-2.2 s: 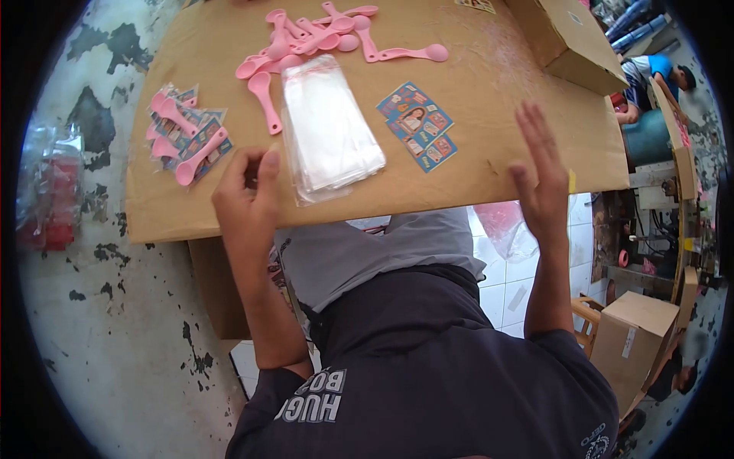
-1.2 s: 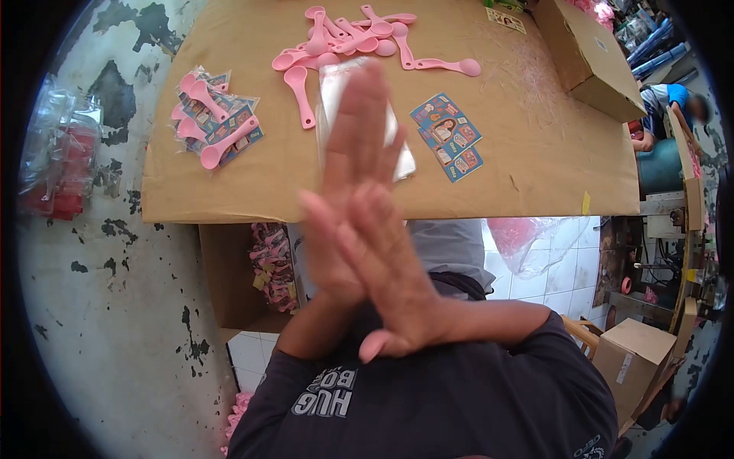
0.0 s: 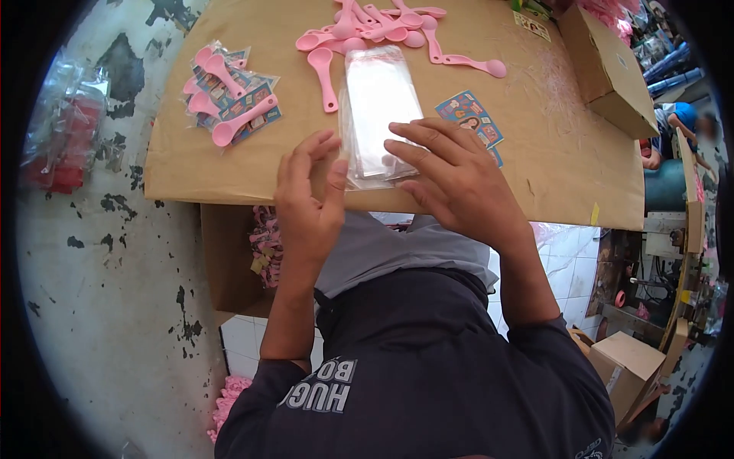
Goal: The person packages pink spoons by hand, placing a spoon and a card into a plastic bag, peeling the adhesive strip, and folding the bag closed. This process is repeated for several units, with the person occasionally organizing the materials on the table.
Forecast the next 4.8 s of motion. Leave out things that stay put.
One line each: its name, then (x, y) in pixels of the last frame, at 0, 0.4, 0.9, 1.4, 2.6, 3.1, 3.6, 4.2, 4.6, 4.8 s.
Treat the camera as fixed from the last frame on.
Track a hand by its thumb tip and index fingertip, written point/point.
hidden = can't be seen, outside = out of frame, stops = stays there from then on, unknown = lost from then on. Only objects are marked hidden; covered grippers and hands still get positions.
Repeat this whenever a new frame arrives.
bunch of clear plastic bags: (382, 115) (382, 115) (381, 104) (382, 103) (383, 105) (382, 105) (382, 103) stops
left hand: (334, 155)/(325, 132) (341, 166)/(339, 139) (333, 169)/(328, 141) (352, 175)/(356, 155) (367, 182)/(370, 169) (368, 182)/(372, 170) (374, 181)/(374, 158) (373, 184)/(377, 163) (386, 188)/(386, 148) (388, 188)/(385, 145)
right hand: (418, 173)/(403, 142) (409, 166)/(398, 142) (408, 145)/(404, 131) (406, 141)/(406, 133) (402, 163)/(401, 137) (401, 143)/(404, 133) (400, 153)/(403, 138) (411, 129)/(399, 106) (416, 140)/(386, 115) (408, 152)/(396, 132)

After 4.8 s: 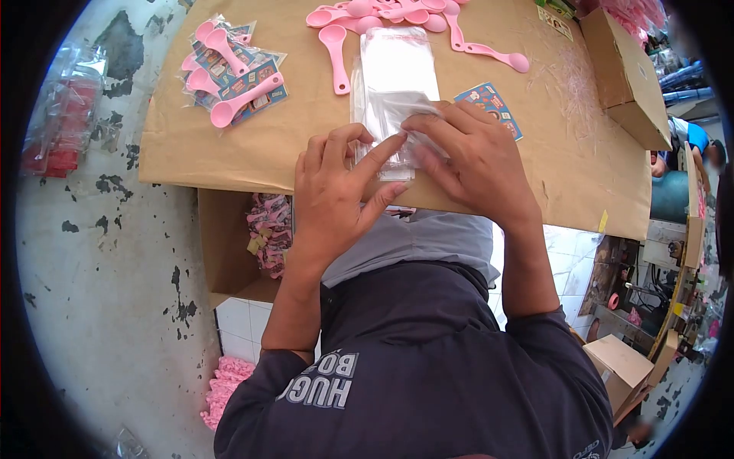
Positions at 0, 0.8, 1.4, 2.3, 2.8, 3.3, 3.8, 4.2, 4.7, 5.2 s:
bunch of clear plastic bags: (400, 84) (399, 87) (398, 85) (399, 85) (399, 81) (402, 80) (429, 73) (384, 150) (412, 159) (461, 218)
left hand: (401, 182)/(400, 135) (385, 177)/(381, 158) (385, 174)/(382, 152) (390, 175)/(388, 144) (391, 178)/(388, 153) (391, 178)/(387, 154) (354, 151)/(366, 131) (313, 83)/(404, 69) (437, 151)/(449, 129) (470, 224)/(489, 206)
right hand: (425, 145)/(415, 122) (415, 149)/(424, 132) (420, 136)/(427, 130) (417, 143)/(427, 132) (432, 129)/(417, 99) (453, 108)/(438, 85) (508, 98)/(502, 69) (444, 217)/(424, 178) (480, 165)/(481, 117) (479, 193)/(472, 138)

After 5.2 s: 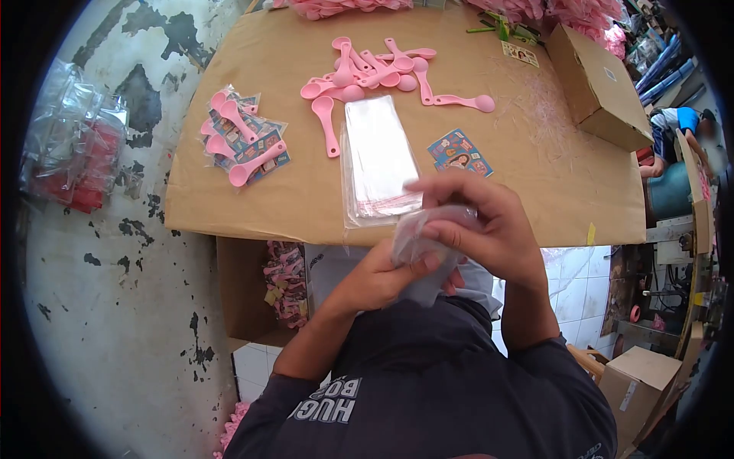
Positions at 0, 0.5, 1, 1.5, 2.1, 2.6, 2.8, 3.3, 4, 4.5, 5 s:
bunch of clear plastic bags: (424, 247) (434, 264) (423, 235) (423, 259) (427, 256) (451, 265) (462, 269) (432, 283) (414, 227) (404, 219) (402, 219)
left hand: (435, 251)/(455, 236) (446, 292)/(473, 285) (423, 254)/(434, 265) (432, 268)/(431, 242) (420, 278)/(433, 259) (448, 309)/(460, 313) (447, 296)/(459, 295) (429, 286)/(445, 269) (431, 230)/(448, 244) (422, 230)/(432, 233) (417, 230)/(429, 232)
right hand: (432, 224)/(420, 181) (444, 240)/(434, 212) (432, 282)/(428, 211) (385, 273)/(372, 219) (397, 257)/(383, 212) (485, 316)/(453, 319) (449, 243)/(412, 246) (426, 272)/(413, 220) (440, 207)/(445, 189) (435, 224)/(435, 197) (436, 238)/(437, 225)

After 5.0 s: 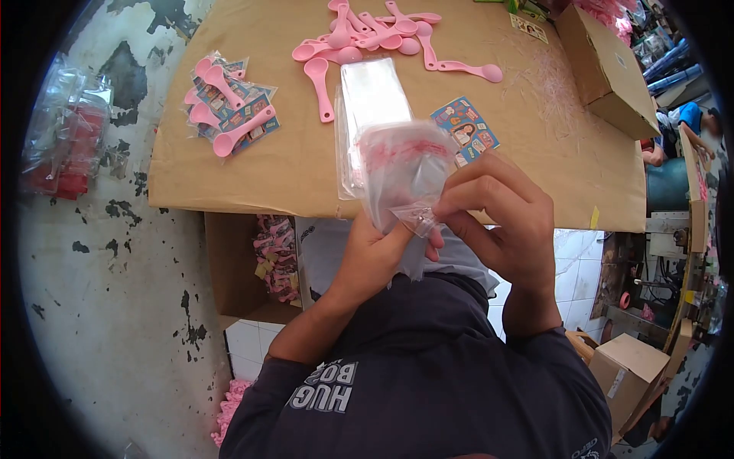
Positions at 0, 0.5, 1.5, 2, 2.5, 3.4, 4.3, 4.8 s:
bunch of clear plastic bags: (405, 190) (404, 187) (413, 198) (412, 200) (412, 198) (400, 189) (407, 251) (409, 275)
left hand: (421, 203)/(433, 206) (417, 205)/(432, 200) (436, 210)/(444, 210) (436, 210)/(443, 214) (429, 211)/(440, 210) (420, 207)/(430, 205) (430, 269)/(432, 257) (394, 278)/(397, 278)
right hand: (444, 214)/(447, 199) (447, 213)/(450, 206) (450, 192)/(447, 178) (451, 199)/(444, 179) (448, 215)/(457, 203) (449, 237)/(464, 228) (418, 282)/(382, 239) (443, 275)/(438, 264)

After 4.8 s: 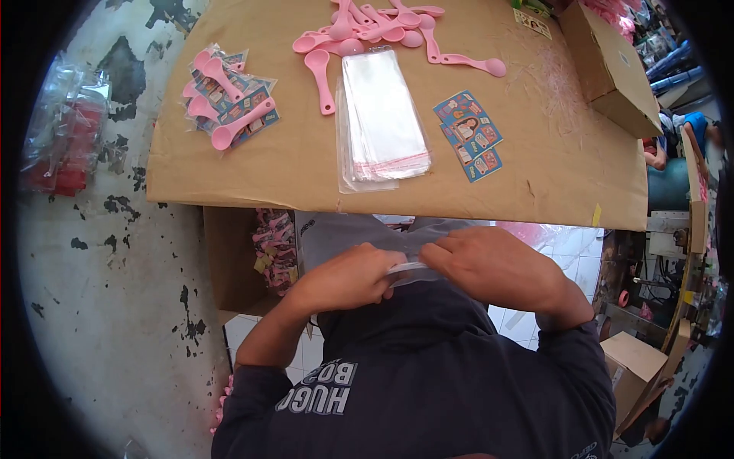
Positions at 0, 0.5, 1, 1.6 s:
bunch of clear plastic bags: (411, 271) (381, 150) (389, 109) (368, 115)
left hand: (395, 273)/(398, 273) (278, 182)/(292, 187) (366, 153)/(336, 113) (366, 149)/(345, 112)
right hand: (445, 271)/(441, 260) (467, 179)/(451, 170) (423, 124)/(429, 97) (390, 165)/(405, 131)

